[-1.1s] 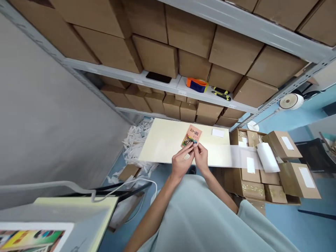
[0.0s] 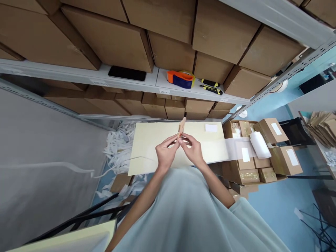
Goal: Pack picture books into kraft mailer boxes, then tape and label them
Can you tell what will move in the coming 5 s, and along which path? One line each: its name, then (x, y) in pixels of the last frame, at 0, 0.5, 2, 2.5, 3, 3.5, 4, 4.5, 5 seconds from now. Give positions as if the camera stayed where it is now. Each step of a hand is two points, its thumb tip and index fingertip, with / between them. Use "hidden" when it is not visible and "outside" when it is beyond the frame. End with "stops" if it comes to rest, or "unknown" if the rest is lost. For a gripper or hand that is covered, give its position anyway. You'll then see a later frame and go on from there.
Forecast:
small pink picture book: (182, 127) (173, 136) (181, 132) (183, 136) (180, 132) (181, 136) (176, 129) (182, 133) (183, 135)
left hand: (182, 139)/(180, 136) (163, 138)/(164, 138) (178, 135)/(176, 135) (176, 137)/(174, 135) (175, 135)/(175, 135) (176, 135)/(173, 132) (172, 132)/(170, 133) (177, 136)/(175, 130) (172, 136)/(172, 134)
right hand: (181, 139)/(181, 134) (177, 137)/(174, 137) (187, 135)/(186, 130) (189, 134)/(186, 136) (187, 134)/(187, 130) (187, 134)/(184, 138) (189, 132)/(188, 129) (186, 134)/(182, 134) (188, 135)/(185, 137)

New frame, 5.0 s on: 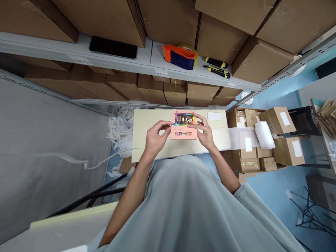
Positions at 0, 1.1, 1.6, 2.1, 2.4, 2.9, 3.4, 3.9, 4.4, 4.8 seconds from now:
small pink picture book: (184, 125) (175, 130) (150, 127) (146, 119) stops
white foam wrap strip on a roll: (230, 139) (230, 139) (230, 139) (230, 139) (210, 145) (197, 144) (193, 142) (192, 143) (191, 141) (196, 140)
left hand: (172, 127)/(172, 124) (177, 129)/(176, 126) (142, 132)/(142, 128) (140, 130)/(139, 128) (153, 148)/(151, 147) (129, 149)/(130, 150) (163, 146)/(162, 141) (169, 146)/(169, 147) (175, 141)/(174, 138) (176, 146)/(173, 139)
right hand: (190, 127)/(187, 128) (179, 132)/(178, 131) (150, 128)/(153, 127) (164, 128)/(163, 127) (200, 145)/(201, 146) (188, 146)/(190, 144) (191, 144)/(193, 142) (203, 144)/(204, 140) (200, 144)/(201, 140) (198, 145)/(198, 140)

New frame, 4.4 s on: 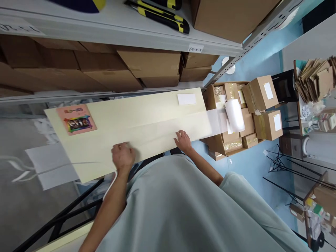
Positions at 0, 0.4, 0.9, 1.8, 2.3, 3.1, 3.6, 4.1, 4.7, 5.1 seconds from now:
small pink picture book: (77, 119) (77, 119) (77, 119) (70, 136) (65, 165) (73, 159) (94, 155) (89, 156) stops
white foam wrap strip on a roll: (163, 137) (168, 135) (162, 138) (162, 138) (162, 138) (168, 138) (180, 134) (188, 132) stops
yellow and black utility knife: (162, 17) (162, 17) (162, 17) (162, 17) (162, 17) (162, 17) (162, 17) (162, 17) (157, 13) (164, 60)
left hand: (138, 144)/(135, 140) (141, 149)/(136, 141) (104, 151)/(91, 145) (56, 149)/(64, 148) (55, 171)/(62, 170) (87, 170)/(91, 162) (82, 165)/(83, 157) (89, 115)/(92, 107) (135, 41)/(144, 36) (110, 112)/(111, 106)
right hand: (175, 138)/(175, 133) (172, 140)/(172, 134) (120, 154)/(115, 142) (76, 142)/(84, 137) (76, 168)/(77, 169) (75, 165)/(84, 165) (104, 154)/(107, 157) (119, 109)/(121, 106) (172, 27)/(166, 11) (169, 73)/(169, 61)

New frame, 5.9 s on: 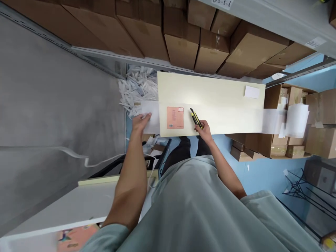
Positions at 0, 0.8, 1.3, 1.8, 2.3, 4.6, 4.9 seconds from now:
white foam wrap strip on a roll: (228, 120) (234, 120) (235, 121) (235, 120) (236, 119) (246, 120) (246, 120)
yellow and black utility knife: (196, 119) (192, 115) (190, 111) (191, 122) (192, 139) (314, 10) (314, 10)
left hand: (149, 114)/(147, 116) (185, 114)/(186, 109) (187, 114)/(188, 105) (188, 114)/(187, 105) (190, 114)/(187, 105) (173, 117)/(166, 114) (175, 117)/(172, 115)
right hand: (195, 125)/(199, 122) (191, 123)/(194, 113) (190, 120)/(192, 108) (192, 131)/(191, 120) (196, 149)/(192, 138) (184, 124)/(180, 120) (184, 126)/(181, 122)

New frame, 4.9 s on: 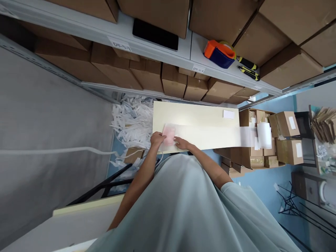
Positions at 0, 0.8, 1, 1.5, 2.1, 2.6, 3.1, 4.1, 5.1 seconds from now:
small pink picture book: (169, 135) (215, 122) (221, 121) (218, 117) (215, 121) (208, 117) (214, 121) (206, 123) (165, 112)
translucent white foam sheet: (170, 137) (214, 123) (220, 123) (216, 117) (213, 122) (206, 115) (213, 122) (206, 122) (166, 112)
left hand: (166, 137)/(164, 136) (216, 124)/(203, 118) (222, 121)/(212, 117) (226, 116)/(214, 112) (218, 120)/(210, 115) (217, 121)/(209, 117) (209, 123)/(203, 119) (201, 124)/(193, 117) (154, 120)/(151, 114)
right hand: (174, 144)/(171, 141) (225, 123)/(221, 125) (232, 122)/(227, 125) (225, 121)/(219, 121) (223, 119)/(220, 116) (207, 129)/(208, 119) (224, 122)/(218, 122) (215, 120)/(215, 115) (170, 112)/(172, 113)

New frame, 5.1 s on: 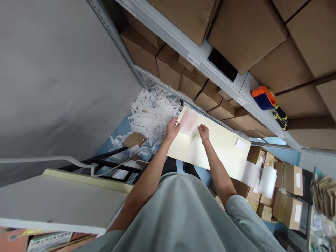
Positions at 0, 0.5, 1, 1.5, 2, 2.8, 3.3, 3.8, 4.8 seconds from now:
kraft cardboard mailer box: hidden outside outside outside outside (124, 182) (215, 155) (226, 154) (222, 154)
left hand: (180, 124)/(179, 118) (139, 194)/(131, 182) outside outside outside outside (212, 170)/(204, 162) (219, 154)/(221, 145) (228, 161)/(228, 152)
right hand: (197, 124)/(197, 125) (180, 170)/(177, 161) outside outside outside (211, 247)/(214, 219) (248, 176)/(248, 170) (241, 174)/(242, 170) (241, 163)/(239, 162)

